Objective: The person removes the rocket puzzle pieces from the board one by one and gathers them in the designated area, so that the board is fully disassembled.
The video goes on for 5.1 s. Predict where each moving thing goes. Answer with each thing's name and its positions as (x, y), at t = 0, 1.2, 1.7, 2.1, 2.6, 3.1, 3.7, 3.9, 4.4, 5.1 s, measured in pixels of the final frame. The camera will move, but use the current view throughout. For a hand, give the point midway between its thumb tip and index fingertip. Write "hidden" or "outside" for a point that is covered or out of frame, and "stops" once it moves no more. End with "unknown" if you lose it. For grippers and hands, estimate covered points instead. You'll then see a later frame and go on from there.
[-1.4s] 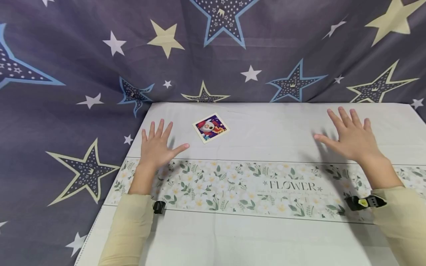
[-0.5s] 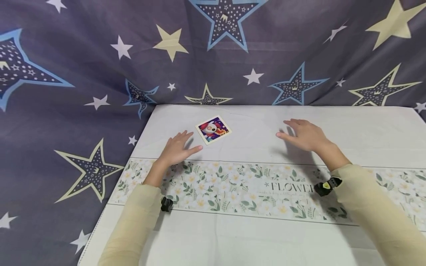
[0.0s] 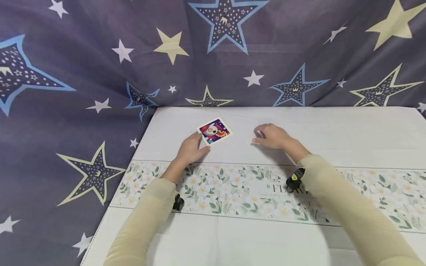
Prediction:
square wooden puzzle board: (215, 132) (220, 133) (229, 138) (235, 140) (241, 146) (249, 153) (253, 164) (253, 167) stops
purple corner puzzle piece: (218, 123) (225, 125) (234, 129) (241, 132) (249, 136) (258, 144) (263, 154) stops
red, white and purple edge puzzle piece: (212, 126) (218, 128) (227, 131) (233, 134) (240, 138) (249, 145) (253, 155) (253, 158) stops
red and purple corner puzzle piece: (204, 130) (210, 130) (220, 133) (226, 135) (232, 138) (240, 144) (244, 155) (243, 158) stops
left hand: (201, 139) (210, 140) (217, 144) (222, 147) (228, 151) (235, 158) (239, 169) (238, 173) stops
right hand: (250, 135) (224, 135) (232, 141) (237, 143) (244, 149) (252, 157) (257, 169) (257, 172) stops

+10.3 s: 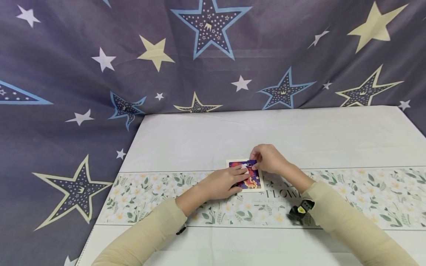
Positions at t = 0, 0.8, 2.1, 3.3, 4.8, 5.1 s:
purple corner puzzle piece: (252, 163) (252, 164) (291, 158) (311, 158) stops
right hand: (247, 164) (246, 162) (289, 153) (308, 153) (292, 150) (274, 151)

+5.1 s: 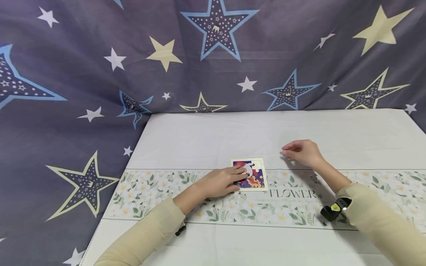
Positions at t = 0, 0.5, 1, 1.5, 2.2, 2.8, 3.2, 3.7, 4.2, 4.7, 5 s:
red, white and purple edge puzzle piece: (248, 164) (248, 164) (248, 164) (247, 164) (247, 164) (249, 163) (264, 163) (283, 160) (298, 157) (297, 158) (295, 160)
right hand: (279, 151) (255, 156) (246, 162) (245, 162) (244, 162) (248, 161) (262, 161) (280, 157) (293, 153) (293, 154) (291, 156)

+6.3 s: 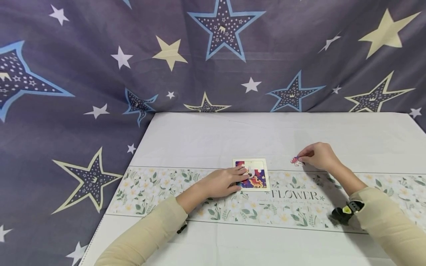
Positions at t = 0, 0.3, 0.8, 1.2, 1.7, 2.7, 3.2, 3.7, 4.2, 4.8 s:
right hand: (293, 158) (294, 158) (292, 157) (272, 157) (244, 165) (242, 165) (238, 163) (237, 163) stops

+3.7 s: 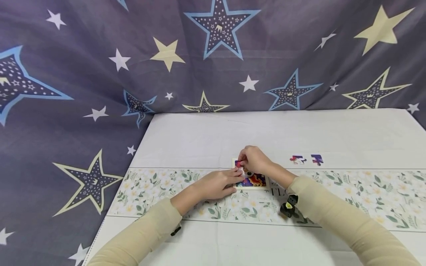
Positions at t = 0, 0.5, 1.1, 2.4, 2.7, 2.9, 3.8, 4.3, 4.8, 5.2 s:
red and purple corner puzzle piece: (239, 163) (239, 164) (239, 164) (254, 158) (261, 159) (266, 159) (279, 158) (279, 158) hidden hidden
right hand: (237, 162) (235, 162) (235, 160) (249, 155) (256, 156) (261, 156) (273, 155) (272, 154) (255, 169) (254, 171)

